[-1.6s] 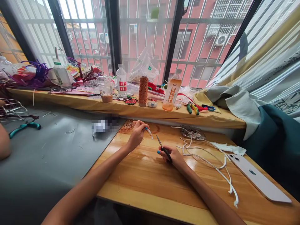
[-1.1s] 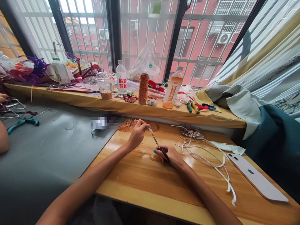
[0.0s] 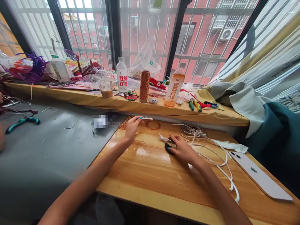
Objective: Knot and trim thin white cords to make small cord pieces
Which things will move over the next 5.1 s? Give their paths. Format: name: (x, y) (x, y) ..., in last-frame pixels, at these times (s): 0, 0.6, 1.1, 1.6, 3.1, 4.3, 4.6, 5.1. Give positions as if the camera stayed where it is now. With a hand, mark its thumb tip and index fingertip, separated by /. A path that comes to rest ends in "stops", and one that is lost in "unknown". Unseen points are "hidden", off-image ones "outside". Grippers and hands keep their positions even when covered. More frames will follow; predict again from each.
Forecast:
short knotted white cord: (146, 118) (182, 134) (181, 134) (178, 133) (158, 136) (150, 137) (141, 153) (141, 153)
yellow tweezers: hidden hidden (130, 137) (130, 137) (130, 137) (130, 137) (133, 135) (150, 130)
left hand: (143, 118)/(145, 119) (145, 128)/(145, 130) (142, 141)/(145, 139) (141, 133)/(142, 135) (156, 138)/(158, 140) (148, 132)/(148, 141) (134, 135)/(130, 136) (151, 132)/(148, 134)
right hand: (168, 145)/(167, 134) (176, 132)/(172, 134) (175, 133)/(171, 136) (173, 134)/(169, 138) (167, 141)/(163, 138) (170, 139)/(167, 138) (168, 141)/(165, 136) (166, 141)/(162, 135)

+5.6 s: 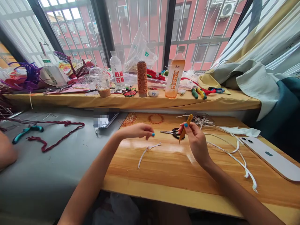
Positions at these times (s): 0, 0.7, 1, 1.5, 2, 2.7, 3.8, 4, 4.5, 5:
short knotted white cord: (147, 149) (153, 130) (152, 119) (156, 116) (154, 117) (156, 117) (158, 119) (160, 120) (165, 122) (180, 145)
yellow tweezers: (186, 128) (186, 132) (185, 137) (186, 140) (191, 136) (189, 142) (193, 140) (192, 138) (184, 133) (179, 135)
left hand: (154, 135)/(154, 138) (153, 134)/(150, 139) (154, 121)/(152, 125) (153, 118)/(156, 121) (158, 119)/(157, 123) (160, 119)/(158, 123) (164, 129)/(163, 133) (166, 132)/(165, 135) (168, 132)/(168, 135) (170, 137)/(172, 139)
right hand: (184, 125)/(180, 126) (181, 127)/(180, 131) (172, 135)/(174, 139) (173, 141)/(173, 138) (181, 132)/(173, 134) (172, 142)/(171, 137) (175, 139)/(175, 138) (176, 137)/(176, 140) (177, 133)/(179, 135) (176, 135)/(179, 135)

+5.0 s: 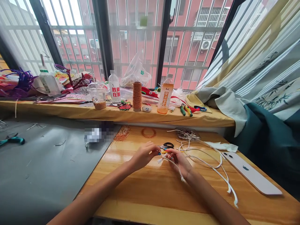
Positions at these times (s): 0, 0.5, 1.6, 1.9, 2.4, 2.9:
short knotted white cord: (169, 161) (151, 133) (162, 135) (159, 136) (158, 143) (153, 148)
yellow tweezers: (166, 152) (165, 148) (159, 148) (160, 147) (160, 148) (157, 153)
left hand: (160, 152)/(162, 154) (155, 145)/(153, 144) (154, 146)/(154, 148) (155, 148)/(155, 145) (155, 146)/(154, 150) (155, 147)/(156, 146)
right hand: (166, 150)/(168, 150) (167, 145)/(172, 134) (166, 150)/(160, 147) (165, 150)/(160, 147) (164, 152)/(159, 149) (161, 156)/(155, 154)

